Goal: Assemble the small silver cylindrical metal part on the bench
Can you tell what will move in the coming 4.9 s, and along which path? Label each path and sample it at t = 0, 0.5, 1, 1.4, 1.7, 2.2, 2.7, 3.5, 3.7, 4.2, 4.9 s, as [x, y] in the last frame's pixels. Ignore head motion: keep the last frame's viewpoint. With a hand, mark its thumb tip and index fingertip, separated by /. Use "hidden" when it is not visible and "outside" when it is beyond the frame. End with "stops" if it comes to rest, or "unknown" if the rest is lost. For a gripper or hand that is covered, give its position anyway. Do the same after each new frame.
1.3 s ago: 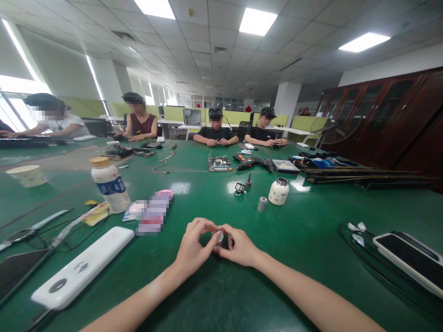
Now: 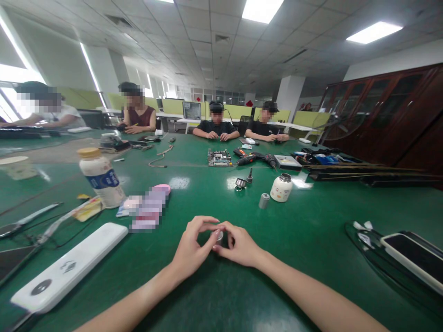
left hand: [217, 231]/[217, 223] [219, 231]/[215, 222] [219, 230]/[214, 221] [211, 221]/[205, 217] [209, 229]/[209, 224] [212, 225]/[206, 221] [217, 231]/[213, 226] [217, 230]/[216, 226] [217, 230]/[218, 224] [212, 221]/[206, 217] [216, 228]/[210, 225]

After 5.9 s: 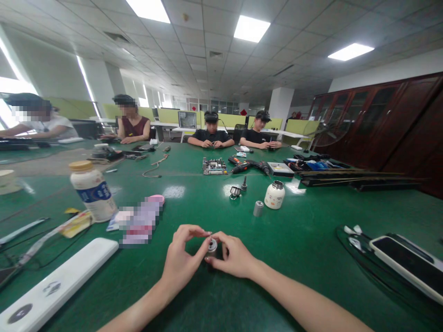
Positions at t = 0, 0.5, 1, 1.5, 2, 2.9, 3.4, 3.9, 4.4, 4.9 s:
left hand: [208, 238]/[203, 233] [202, 234]/[198, 231] [209, 241]/[204, 235] [209, 243]/[206, 235] [208, 239]/[203, 235] [210, 240]/[204, 232] [210, 244]/[212, 231] [203, 233]/[201, 221] [204, 233]/[199, 228] [210, 244]/[211, 237]

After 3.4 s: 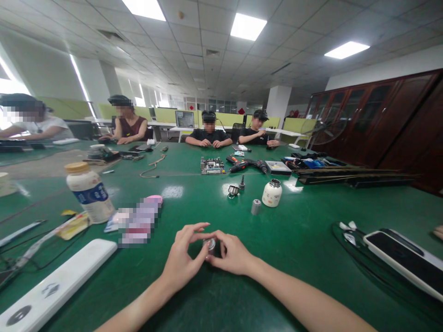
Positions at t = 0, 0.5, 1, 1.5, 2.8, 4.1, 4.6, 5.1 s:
left hand: [208, 243]/[210, 230] [201, 232]/[198, 220] [201, 232]/[196, 227] [208, 242]/[209, 236] [214, 251]/[213, 240] [213, 250]/[212, 244] stops
right hand: [205, 262]/[207, 242] [204, 262]/[206, 243] [205, 262]/[205, 244] [205, 262]/[206, 243] [215, 230]/[212, 229] [208, 242]/[202, 241] [228, 220]/[223, 227] [237, 216]/[244, 199]

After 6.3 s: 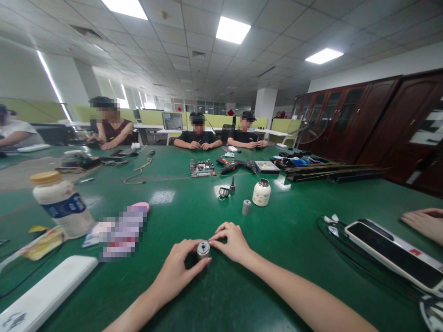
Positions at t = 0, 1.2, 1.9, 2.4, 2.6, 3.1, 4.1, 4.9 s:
left hand: [208, 259]/[208, 246] [207, 257]/[210, 244] [206, 260]/[206, 244] [200, 251]/[204, 243] [201, 246]/[204, 243] [193, 238]/[193, 236] [202, 248]/[203, 244] [206, 254]/[204, 245]
right hand: [209, 244]/[209, 242] [200, 244]/[199, 244] [200, 250]/[201, 251] [198, 257]/[199, 243] [198, 263]/[198, 244] [198, 266]/[197, 245] [197, 269]/[197, 251] [214, 237]/[211, 234]

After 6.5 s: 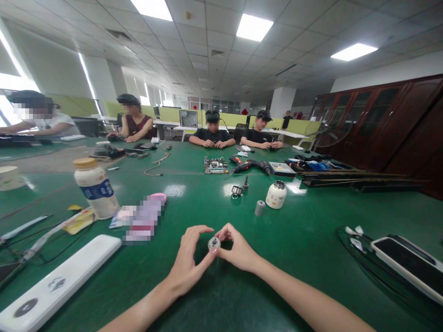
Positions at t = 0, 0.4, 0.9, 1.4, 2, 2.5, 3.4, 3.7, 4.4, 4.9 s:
left hand: [213, 246]/[213, 233] [216, 239]/[217, 241] [197, 230]/[197, 230] [213, 239]/[213, 239] [213, 241]/[216, 239] [219, 253]/[217, 234] [219, 253]/[219, 240] [221, 253]/[220, 245] [218, 254]/[219, 239] [217, 243]/[217, 244]
right hand: [208, 252]/[217, 241] [208, 261]/[214, 245] [208, 263]/[214, 246] [208, 262]/[215, 246] [208, 261]/[215, 247] [219, 238]/[215, 231] [228, 226]/[228, 226] [213, 243]/[213, 242] [210, 246]/[217, 241] [210, 261]/[214, 246]

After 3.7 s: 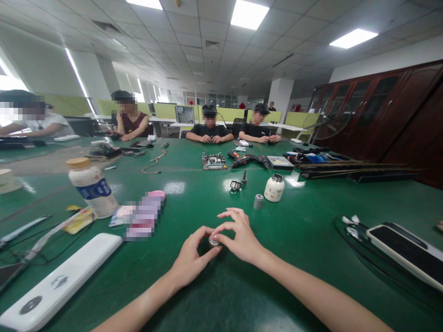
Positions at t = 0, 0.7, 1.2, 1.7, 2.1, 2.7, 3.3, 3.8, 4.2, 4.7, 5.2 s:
left hand: [220, 247]/[219, 240] [217, 247]/[218, 234] [216, 238]/[216, 238] [201, 230]/[202, 231] [206, 227]/[206, 226] [216, 239]/[217, 237] [215, 238]/[216, 238] [216, 239]/[220, 233] [214, 237]/[216, 238] [209, 228]/[210, 227] [204, 227]/[204, 227]
right hand: [212, 237]/[212, 237] [209, 240]/[216, 235] [210, 255]/[213, 241] stops

